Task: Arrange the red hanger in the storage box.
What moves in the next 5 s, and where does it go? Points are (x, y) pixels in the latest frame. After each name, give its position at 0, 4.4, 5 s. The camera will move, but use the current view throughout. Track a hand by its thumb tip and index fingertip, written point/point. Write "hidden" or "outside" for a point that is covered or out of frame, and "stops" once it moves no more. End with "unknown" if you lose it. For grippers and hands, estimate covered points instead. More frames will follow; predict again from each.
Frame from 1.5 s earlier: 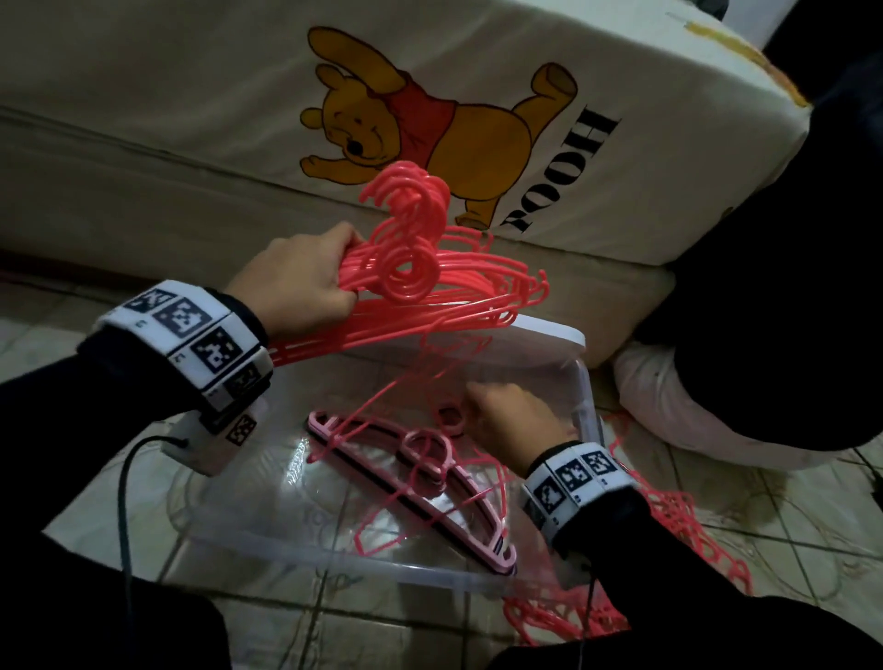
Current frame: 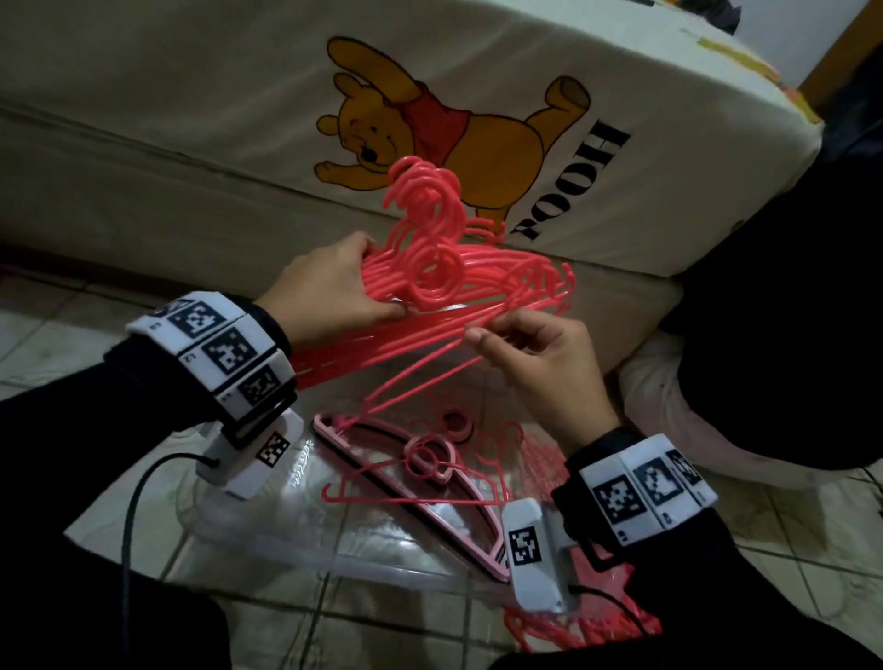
stack of red hangers: (430, 290) (379, 542) (379, 542)
red plastic hanger: (417, 479) (419, 451) (429, 452)
left hand: (417, 307)/(385, 260) (375, 473)/(379, 467) (379, 453)/(391, 433)
right hand: (469, 332)/(479, 341) (413, 474)/(416, 462) (461, 450)/(463, 443)

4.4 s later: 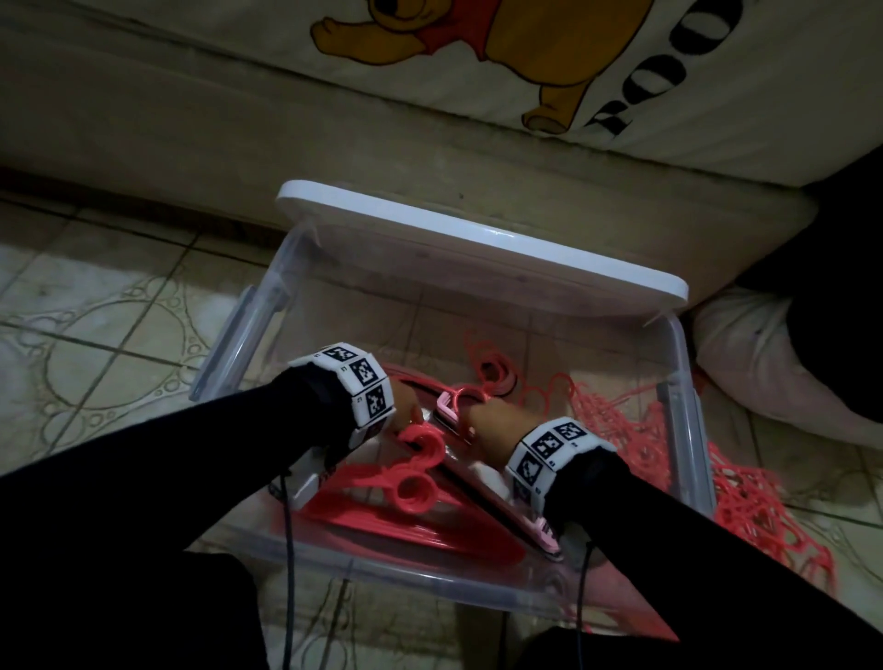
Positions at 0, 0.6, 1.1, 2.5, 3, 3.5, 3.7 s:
red plastic hanger: (455, 407) (467, 410) (471, 393) (543, 410) (516, 405) (461, 412) (460, 441)
left hand: (405, 431)/(409, 422) (409, 407)/(423, 384) (441, 367)/(448, 358) (410, 504)/(371, 448) (453, 393)/(440, 381) (491, 368)/(489, 375) (466, 414)/(466, 417)
right hand: (448, 435)/(452, 419) (504, 407)/(506, 397) (506, 392)/(505, 384) (548, 424)/(552, 412) (526, 400)/(530, 386) (490, 388)/(488, 387) (497, 409)/(510, 382)

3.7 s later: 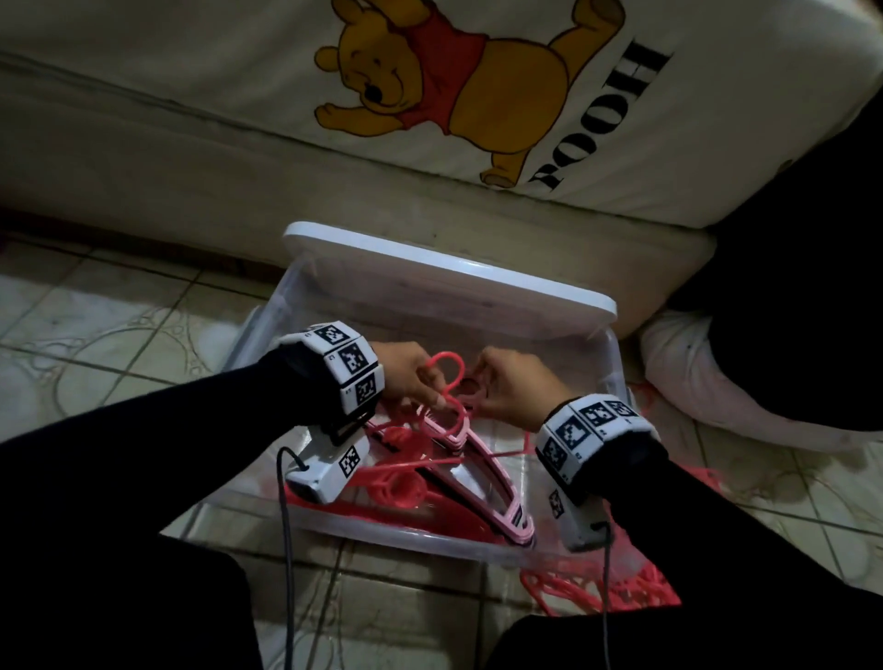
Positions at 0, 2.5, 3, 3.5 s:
stack of pink and black hangers: (453, 459) (453, 459) (436, 424) (432, 445)
left hand: (439, 409)/(439, 410) (409, 423)/(397, 431) unknown
right hand: (465, 403)/(476, 381) (415, 457)/(412, 454) (424, 464)/(426, 466) (427, 451)/(436, 453)

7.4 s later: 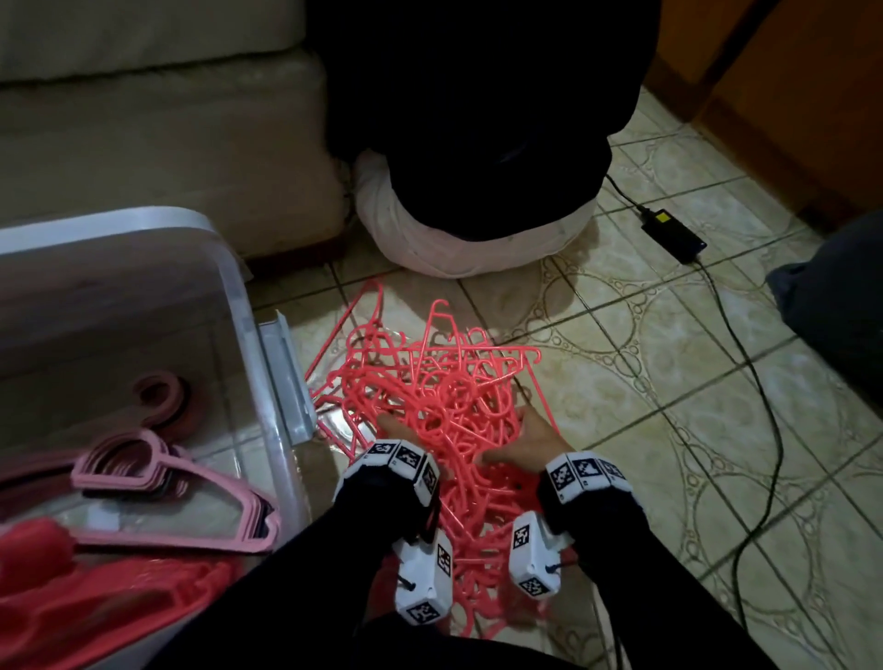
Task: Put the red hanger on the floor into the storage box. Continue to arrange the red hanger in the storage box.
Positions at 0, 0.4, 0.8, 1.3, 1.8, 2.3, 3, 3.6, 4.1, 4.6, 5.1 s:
tangled bunch of red hangers: (448, 414) (461, 413) (472, 397) (511, 330) (546, 4) hidden outside outside outside outside outside
right hand: (478, 464)/(497, 423) (479, 458)/(498, 405) (480, 417)/(520, 370) (514, 365)/(540, 294) (563, 68)/outside unknown

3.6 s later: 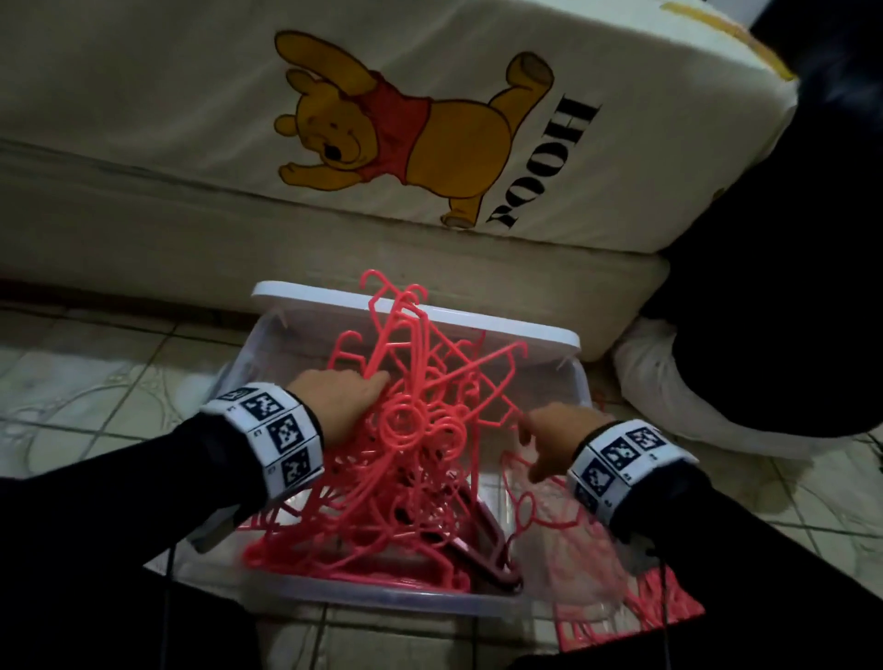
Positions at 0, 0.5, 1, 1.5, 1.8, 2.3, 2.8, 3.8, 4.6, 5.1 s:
tangled bunch of red hangers: (400, 442) (397, 461) (391, 471) (391, 471) (391, 471) (366, 486) (361, 480) (383, 478) stops
red plastic hanger: hidden hidden (433, 378) (422, 367) (396, 348) (357, 281) (367, 277) (328, 198) (425, 292) (427, 320)
red plastic hanger: hidden hidden hidden hidden hidden hidden hidden (484, 308) (446, 309) (430, 323)
left hand: (369, 412)/(382, 381) (368, 369)/(405, 355) (372, 369)/(389, 341) (415, 330)/(401, 311) (385, 320)/(381, 322) (341, 255)/(347, 272) (342, 244)/(351, 262) (298, 193)/(327, 204) (436, 305)/(429, 298) (417, 304)/(401, 312)
right hand: (527, 474)/(524, 441) (480, 417)/(485, 407) (480, 351)/(490, 352) (468, 320)/(464, 317) (466, 291)/(472, 291) (410, 415)/(393, 396) (363, 408)/(352, 402) (485, 332)/(479, 329) (433, 307)/(422, 321) (462, 306)/(470, 299)

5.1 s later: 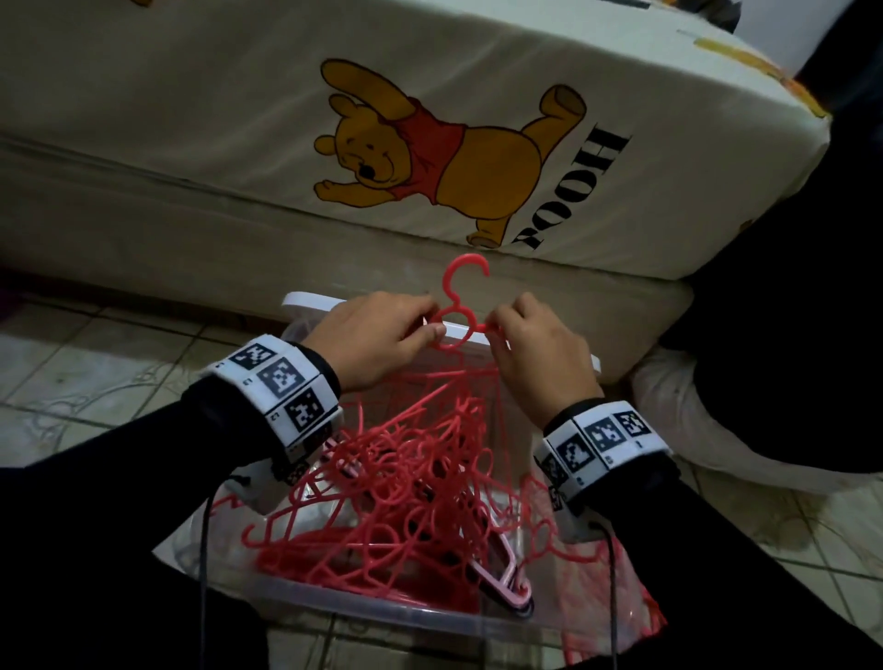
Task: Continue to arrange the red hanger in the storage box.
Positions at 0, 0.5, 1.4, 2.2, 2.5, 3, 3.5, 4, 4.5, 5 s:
red plastic hanger: (453, 338) (438, 339) (393, 301) (359, 216) (391, 245) (435, 293) (453, 310) (419, 284) (411, 293) (406, 292)
red plastic hanger: (455, 341) (440, 342) (396, 303) (362, 219) (394, 248) (438, 294) (456, 313) (420, 286) (414, 294) (409, 294)
red plastic hanger: hidden hidden (472, 428) (499, 291) (473, 306) (473, 325) (461, 324) (423, 288) (415, 297) (411, 296)
left hand: (444, 323)/(428, 330) (427, 316)/(408, 326) (379, 278)/(367, 290) (335, 201)/(336, 219) (370, 236)/(382, 244) (411, 277)/(425, 294) (440, 322)/(448, 323) (405, 277)/(401, 279) (398, 272)/(386, 268) (395, 270)/(385, 269)
right hand: (488, 326)/(495, 320) (487, 341)/(491, 341) (477, 389)/(460, 383) (551, 321)/(525, 287) (483, 341)/(474, 311) (457, 330)/(461, 333) (439, 326)/(441, 328) (460, 406)/(449, 399) (453, 416)/(446, 410) (470, 424)/(458, 424)

